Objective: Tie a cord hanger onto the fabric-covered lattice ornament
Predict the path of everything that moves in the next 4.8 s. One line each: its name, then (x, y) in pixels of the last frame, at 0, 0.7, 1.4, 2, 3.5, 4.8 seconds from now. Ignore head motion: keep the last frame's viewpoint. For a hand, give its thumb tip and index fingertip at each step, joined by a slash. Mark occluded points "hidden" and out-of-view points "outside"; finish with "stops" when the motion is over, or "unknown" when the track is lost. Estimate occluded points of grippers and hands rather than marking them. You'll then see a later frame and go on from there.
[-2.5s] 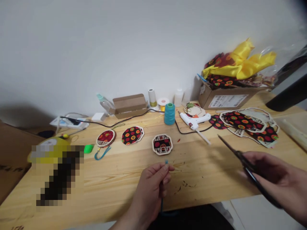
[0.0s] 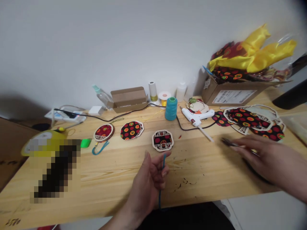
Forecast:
teal cord: (161, 185) (171, 169) (162, 199) (156, 191) (156, 189) (160, 189)
left hand: (149, 151)/(170, 153) (156, 157)/(171, 151) (174, 171)/(179, 173) (160, 162)/(160, 167) (160, 160)/(161, 166) (163, 159)/(165, 158)
right hand: (224, 150)/(218, 146) (168, 173)/(170, 175) (173, 167)/(174, 172) (177, 153)/(173, 155) (203, 119)/(200, 126) (161, 163)/(159, 170)

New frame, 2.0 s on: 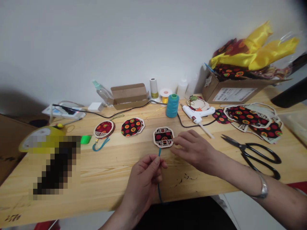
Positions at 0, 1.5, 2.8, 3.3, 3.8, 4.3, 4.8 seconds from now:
left hand: (162, 157)/(163, 162) (163, 155)/(163, 161) (165, 155)/(167, 153) (168, 157)/(168, 155) (168, 158)/(169, 155) (167, 157)/(169, 156) (168, 159)/(170, 158)
right hand: (179, 149)/(174, 151) (209, 112)/(205, 120) (163, 157)/(161, 165) (164, 158)/(165, 166) (164, 160)/(169, 166) (163, 164)/(166, 164) (170, 158)/(171, 160)

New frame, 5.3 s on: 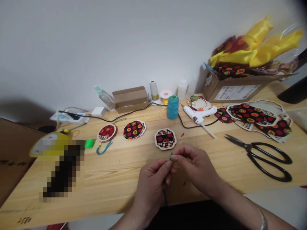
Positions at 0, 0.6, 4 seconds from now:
left hand: (172, 161)/(176, 164) (172, 162)/(173, 172) (170, 158)/(174, 161)
right hand: (173, 155)/(174, 160) (171, 161)/(168, 160) unknown

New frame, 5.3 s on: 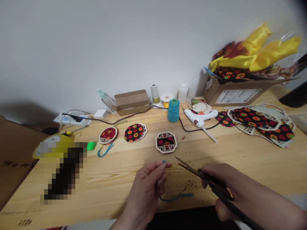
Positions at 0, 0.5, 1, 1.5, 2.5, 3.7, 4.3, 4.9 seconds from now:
teal cord: (164, 199) (166, 202) (167, 202) (166, 201) (169, 201) (171, 200) (166, 198) (165, 196)
black scissors: (213, 185) (202, 184) (202, 184) (203, 184) (252, 153) (259, 156) stops
left hand: (167, 164)/(170, 165) (171, 167)/(174, 173) (172, 168)/(175, 174) (169, 164)/(172, 169) (151, 155)/(175, 157) (178, 173)/(182, 168) (166, 162)/(168, 168) (165, 163)/(168, 166)
right hand: (217, 203)/(205, 189) (197, 199)/(199, 194) unknown

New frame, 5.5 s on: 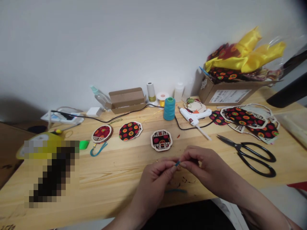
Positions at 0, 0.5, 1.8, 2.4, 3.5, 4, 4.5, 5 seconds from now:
teal cord: (169, 190) (165, 192) (174, 191) (170, 184) (173, 187) (169, 183) (170, 179) (176, 183)
left hand: (176, 167)/(181, 175) (168, 161)/(170, 162) (182, 169)/(188, 180) (173, 165)/(178, 166) (177, 167)/(186, 168) (177, 159)/(182, 160) (174, 155)/(178, 155) (179, 165)/(188, 163)
right hand: (183, 161)/(183, 168) (193, 140)/(188, 140) (189, 158)/(191, 165) (191, 137)/(193, 144) (182, 158)/(184, 163) (183, 154)/(184, 158) (188, 147)/(189, 156) (179, 152)/(178, 154)

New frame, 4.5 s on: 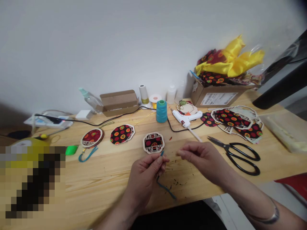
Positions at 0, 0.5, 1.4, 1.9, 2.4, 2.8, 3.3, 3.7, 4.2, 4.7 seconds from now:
teal cord: (159, 183) (165, 187) (157, 188) (151, 185) (156, 184) (158, 184) (158, 184) (159, 186) (159, 187) (159, 188)
left hand: (164, 158)/(168, 158) (169, 168)/(178, 166) (164, 163)/(170, 167) (155, 156)/(159, 154) (160, 158)/(163, 151) (161, 159)/(165, 152) (161, 163)/(165, 160) (161, 161)/(166, 165) (161, 162)/(166, 162) (165, 165)/(169, 173)
right hand: (178, 151)/(179, 159) (169, 155)/(168, 158) unknown

